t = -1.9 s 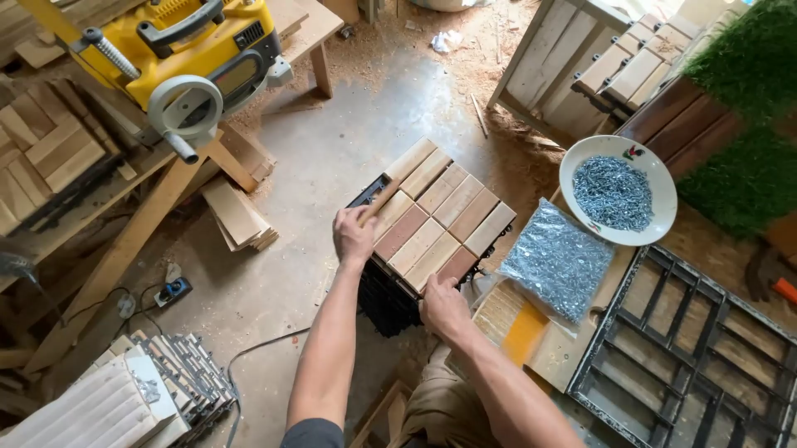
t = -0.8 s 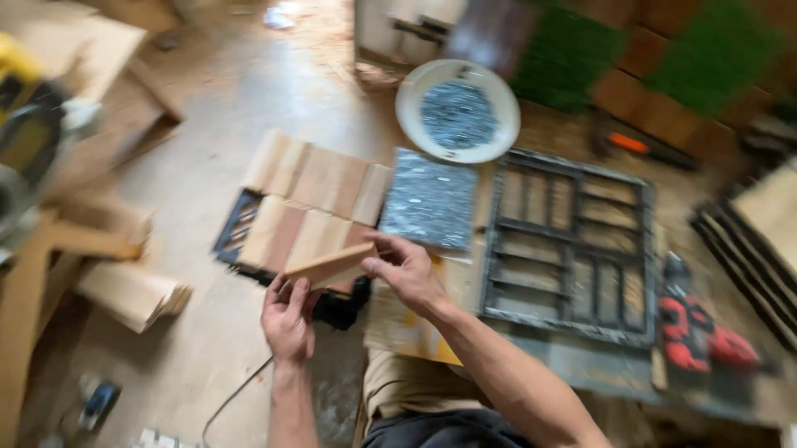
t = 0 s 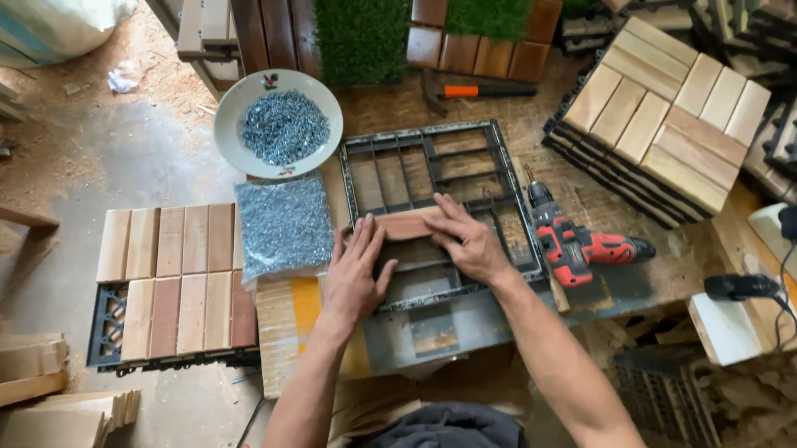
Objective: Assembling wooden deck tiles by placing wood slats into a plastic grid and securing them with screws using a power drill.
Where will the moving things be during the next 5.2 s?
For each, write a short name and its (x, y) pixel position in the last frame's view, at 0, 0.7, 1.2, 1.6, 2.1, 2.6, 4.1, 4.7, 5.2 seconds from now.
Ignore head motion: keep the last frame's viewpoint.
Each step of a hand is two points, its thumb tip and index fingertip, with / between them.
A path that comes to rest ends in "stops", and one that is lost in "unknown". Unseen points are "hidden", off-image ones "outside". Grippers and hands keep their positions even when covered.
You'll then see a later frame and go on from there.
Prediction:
pale knotted wood slat: (138, 319) (138, 319) (138, 319) (134, 319) (133, 331) (240, 325) (394, 260) (406, 254) (406, 254)
left hand: (397, 260)/(384, 229) (409, 275)/(376, 235) (184, 354)/(152, 350) (176, 330)/(137, 332) (148, 353)/(138, 345) (230, 351)/(222, 328) (410, 295)/(388, 253) (204, 332)/(148, 337) (191, 323)/(175, 320)
right hand: (431, 235)/(423, 220) (417, 253)/(420, 219) (281, 284)/(262, 269) (183, 340)/(146, 330) (161, 325)/(141, 320) (285, 322)/(256, 314) (399, 247)/(410, 207) (199, 326)/(160, 306) (205, 317)/(157, 294)

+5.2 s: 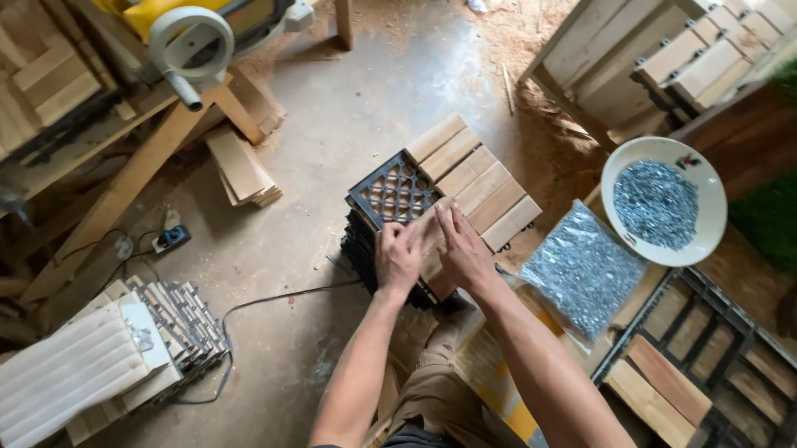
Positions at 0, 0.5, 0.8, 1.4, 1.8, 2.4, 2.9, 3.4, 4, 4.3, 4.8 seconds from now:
pinkish brown wood slat: (426, 221) (484, 279) (609, 377) (645, 436) (646, 435) (652, 444) stops
tan wood slat: (430, 245) (430, 245) (430, 245) (430, 245) (430, 245) (430, 245) (430, 245) (438, 232) (660, 390) outside outside
left hand: (422, 238)/(418, 226) (465, 285)/(477, 277) (553, 363)/(566, 352) (597, 434)/(624, 410) outside/(643, 415) (600, 422)/(616, 399) (431, 273)/(403, 235) (416, 246)/(434, 239) (608, 378)/(639, 368) (667, 428)/(703, 411) outside/(720, 402)
right hand: (440, 249)/(439, 205) (482, 290)/(482, 258) (618, 412)/(627, 391) outside outside (607, 420)/(655, 393) (447, 262)/(440, 230) (458, 247)/(444, 223) (639, 410)/(663, 388) outside outside

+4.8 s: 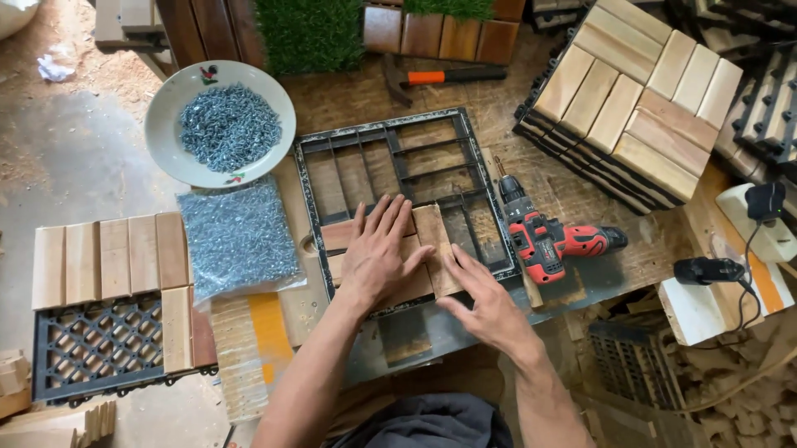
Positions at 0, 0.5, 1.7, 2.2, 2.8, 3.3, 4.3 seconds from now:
tan wood slat: (437, 249) (453, 243) (471, 237) (467, 252) (468, 244) (467, 239) (470, 246)
left hand: (433, 250)/(409, 202) (409, 238)/(404, 199) (480, 243)/(471, 206) (447, 257)/(464, 229) (465, 237)/(456, 198) (464, 229)/(455, 194) (198, 358)/(185, 341)
right hand: (436, 302)/(442, 254) (495, 258)/(479, 258) (483, 264)/(479, 237) (468, 296)/(481, 263) (464, 290)/(489, 262) (472, 279)/(480, 260) (269, 336)/(253, 308)

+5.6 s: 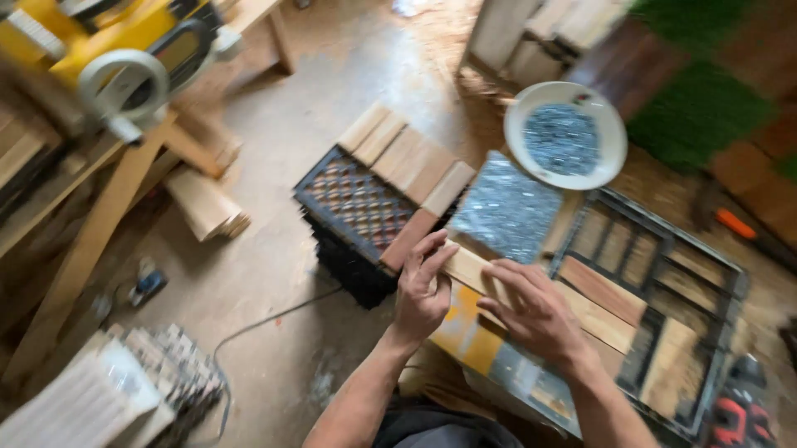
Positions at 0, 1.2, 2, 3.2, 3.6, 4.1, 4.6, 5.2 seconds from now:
pale yellow wood slat: (471, 270) (717, 383) (714, 379) (693, 380) (695, 380) (701, 377) (687, 376) (706, 382)
left hand: (445, 268)/(458, 248) (706, 379)/(736, 335) (707, 364)/(706, 343) (693, 360)/(694, 334) (700, 356)/(693, 335) (694, 354)/(702, 313) (692, 425)/(695, 334) (552, 365)/(564, 343)
right hand: (480, 305)/(483, 267) (697, 427)/(705, 406) (685, 412)/(695, 394) (664, 427)/(695, 399) (672, 418)/(701, 396) (716, 391)/(712, 372) (696, 357)/(729, 348) (643, 343)/(695, 301)

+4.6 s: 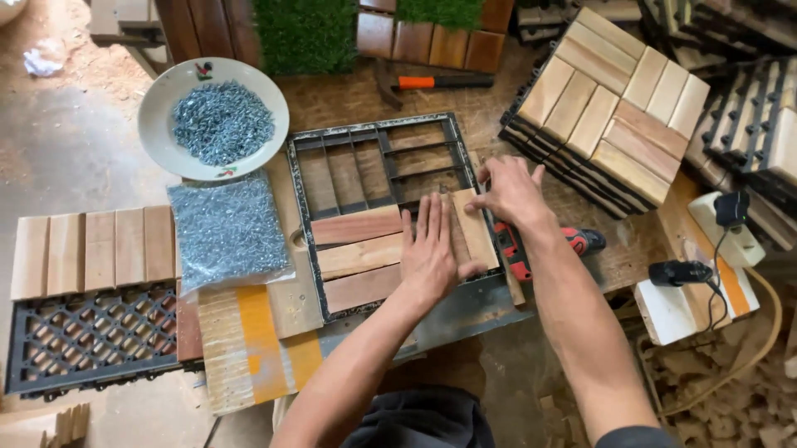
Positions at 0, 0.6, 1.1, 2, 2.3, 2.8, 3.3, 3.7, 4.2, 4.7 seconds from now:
dark red wood slat: (188, 324) (188, 324) (197, 332) (97, 364) (122, 333) (413, 259) (428, 238) (427, 245) (426, 237) (421, 234)
left hand: (490, 271)/(446, 203) (337, 353)/(326, 330) (222, 346)/(174, 344) (99, 384)/(85, 396) (104, 361)/(87, 351) (406, 229)/(400, 206) (426, 223)/(421, 195) (428, 230)/(425, 205) (426, 250)/(419, 206) (377, 291)/(318, 251)
right hand: (469, 211)/(482, 186) (418, 244)/(426, 180) (206, 330)/(167, 321) (135, 346)/(75, 350) (163, 349)/(119, 332) (401, 295)/(417, 260) (418, 284)/(438, 243) (417, 292)/(435, 249) (426, 286)/(426, 252) (421, 296)/(427, 250)

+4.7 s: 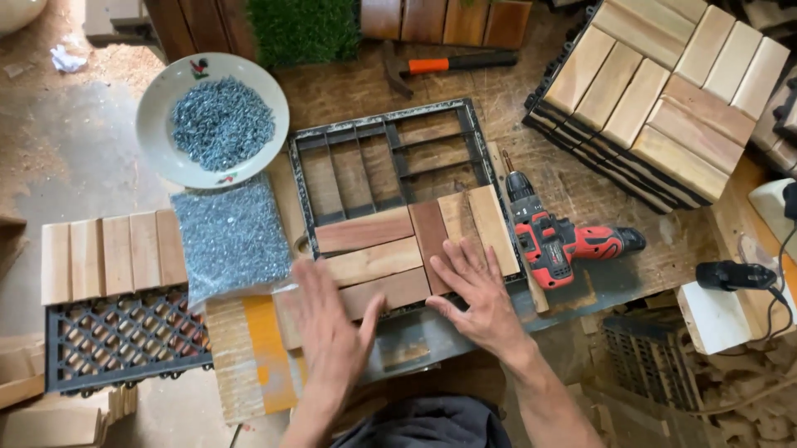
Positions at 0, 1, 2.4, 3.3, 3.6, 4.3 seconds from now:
light beige wood slat: hidden hidden (153, 283) (95, 329) (91, 338) (432, 186)
left hand: (381, 300)/(316, 261) (450, 266)/(409, 208) (177, 325)/(186, 308) (149, 333)/(156, 331) (161, 312)/(148, 300) (427, 214)/(418, 180)
right hand: (428, 304)/(434, 256) (457, 258)/(469, 209) (183, 247)/(166, 230) (161, 269)/(157, 252) (185, 274)/(202, 273) (454, 197)/(446, 170)

